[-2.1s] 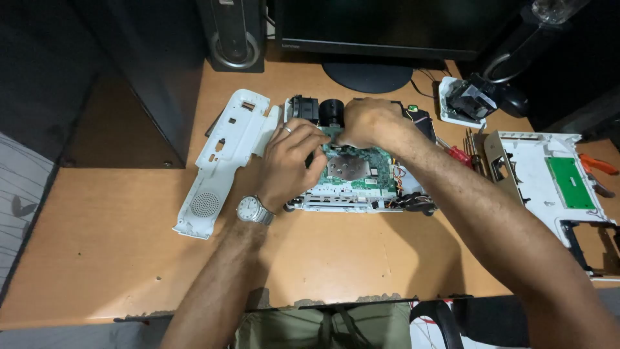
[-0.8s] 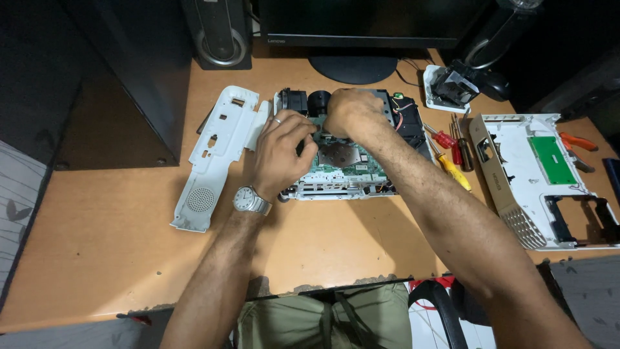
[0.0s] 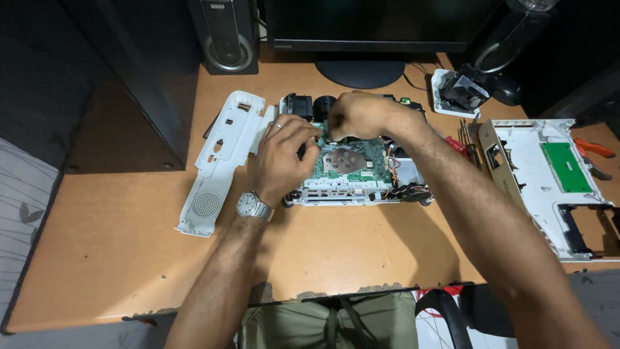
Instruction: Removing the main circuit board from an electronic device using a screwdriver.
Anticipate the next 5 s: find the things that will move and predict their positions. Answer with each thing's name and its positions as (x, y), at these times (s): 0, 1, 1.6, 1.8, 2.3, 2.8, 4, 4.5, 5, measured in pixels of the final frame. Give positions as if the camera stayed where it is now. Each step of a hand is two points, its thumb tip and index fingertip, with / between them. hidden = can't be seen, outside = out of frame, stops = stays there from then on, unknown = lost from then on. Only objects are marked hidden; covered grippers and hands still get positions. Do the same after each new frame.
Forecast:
left hand: (309, 139)/(322, 134) (297, 135)/(311, 128) (297, 133)/(302, 128) (296, 135)/(299, 132) (292, 136)/(293, 138) (291, 133)/(300, 129) (300, 135)/(310, 127) (293, 133)/(301, 123) (290, 136)/(296, 122)
right hand: (325, 134)/(333, 136) (331, 138)/(344, 138) (310, 133)/(314, 138) (315, 120)/(325, 127) (312, 111)/(313, 123) (318, 110)/(313, 116) (346, 105)/(354, 112) (307, 134)/(318, 134) (304, 121)/(315, 122)

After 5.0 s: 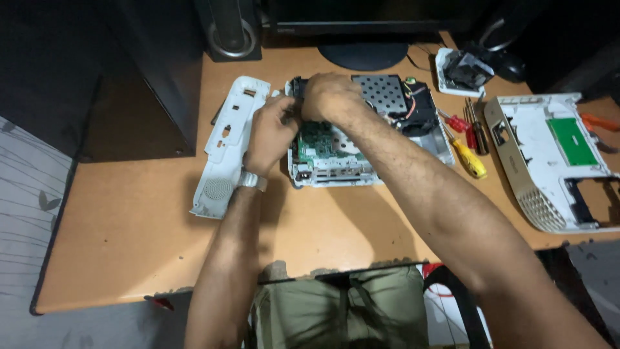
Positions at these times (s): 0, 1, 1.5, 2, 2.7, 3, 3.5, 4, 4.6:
right hand: (309, 104)/(320, 104) (323, 105)/(327, 103) (320, 114)/(317, 112) (312, 106)/(317, 108) (318, 118)/(324, 119) (309, 121)/(331, 120) (316, 121)/(321, 123) (330, 98)/(321, 107) (325, 120)/(324, 113)

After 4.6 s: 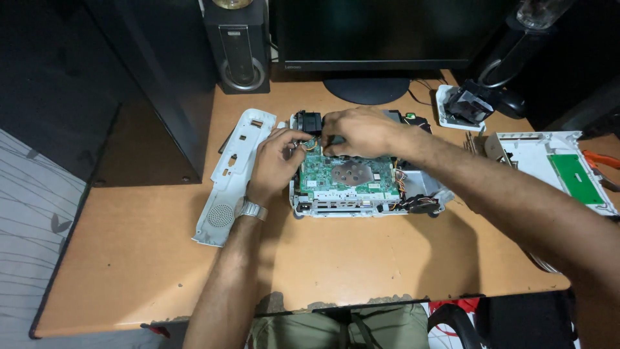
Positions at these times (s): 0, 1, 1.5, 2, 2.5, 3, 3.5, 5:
left hand: (299, 147)/(311, 137) (298, 147)/(311, 139) (299, 147)/(310, 139) (299, 146)/(310, 139) (297, 146)/(309, 139) (298, 147)/(309, 140) (297, 147)/(310, 140) (319, 160)/(323, 137)
right hand: (326, 152)/(326, 145) (337, 154)/(358, 161) (332, 159)/(354, 162) (343, 141)/(359, 154) (358, 151)/(355, 144) (358, 151)/(360, 147) (373, 129)/(371, 125) (354, 141)/(347, 145)

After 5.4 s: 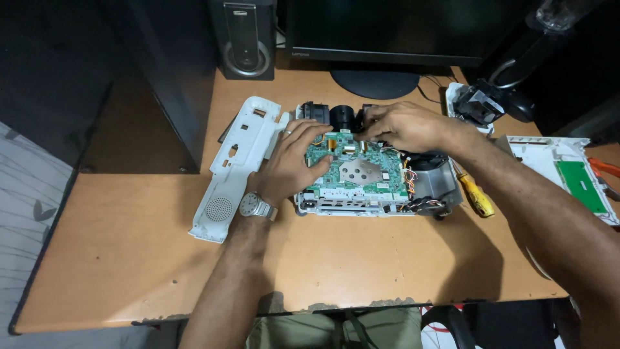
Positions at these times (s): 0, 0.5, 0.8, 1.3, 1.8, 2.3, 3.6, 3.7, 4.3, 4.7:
yellow-handled screwdriver: (473, 191) (473, 191) (473, 191) (473, 191) hidden hidden (506, 180) (544, 180) (486, 162) (453, 163)
left hand: (327, 156)/(332, 129) (328, 154)/(333, 130) (328, 156)/(334, 132) (315, 138)/(325, 119) (320, 136)/(330, 125) (320, 135)/(329, 125) (322, 135)/(333, 126) (324, 138)/(333, 127) (406, 201)/(403, 189) (398, 202)/(398, 196)
right hand: (371, 137)/(358, 144) (369, 137)/(357, 139) (372, 133)/(355, 138) (411, 137)/(403, 129) (408, 189)/(409, 173) (423, 181)/(421, 163) (505, 186)/(520, 175) (540, 175)/(568, 171) (490, 158)/(511, 130) (444, 164)/(470, 133)

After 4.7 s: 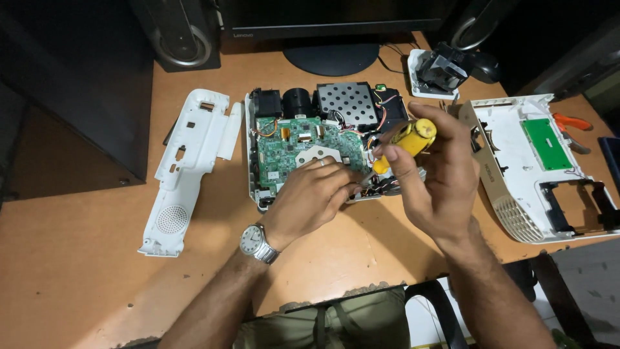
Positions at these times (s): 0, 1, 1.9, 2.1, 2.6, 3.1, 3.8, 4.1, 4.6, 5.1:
yellow-handled screwdriver: (400, 146) (396, 155) (388, 152) (382, 153) (376, 151) (394, 154) (386, 145) (386, 150) (395, 150) (430, 139)
right hand: (391, 148)/(414, 111) (366, 162)/(414, 123) (370, 157)/(392, 130) (395, 148)/(383, 129) (391, 149)/(381, 128) (362, 182)/(373, 155) (365, 174)/(380, 152) (358, 182)/(369, 170) (359, 181)/(367, 171) (380, 175)/(383, 158)

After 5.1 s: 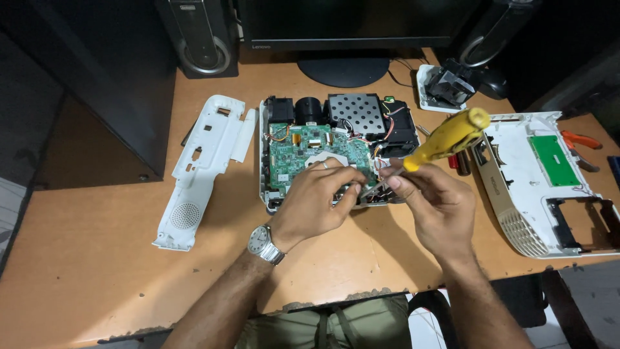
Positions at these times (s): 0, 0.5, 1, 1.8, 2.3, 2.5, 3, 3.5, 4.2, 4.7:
yellow-handled screwdriver: (436, 145) (417, 170) (435, 167) (424, 167) (428, 166) (434, 162) (461, 137) (545, 89) (545, 96) (544, 95)
left hand: (355, 189)/(362, 187) (350, 182)/(358, 186) (350, 185)/(358, 187) (347, 183)/(355, 186) (347, 185)/(354, 187) (350, 186)/(356, 189) (370, 209)/(373, 193) (365, 184)/(374, 175) (420, 87)/(423, 85) (424, 101)/(422, 87)
right hand: (387, 180)/(390, 164) (378, 192)/(382, 182) (390, 192)/(393, 179) (383, 191)/(387, 183) (385, 193)/(388, 182) (388, 190)/(393, 180) (408, 171)/(412, 156) (489, 126)/(493, 122) (507, 126)/(505, 125) (503, 127)/(503, 123)

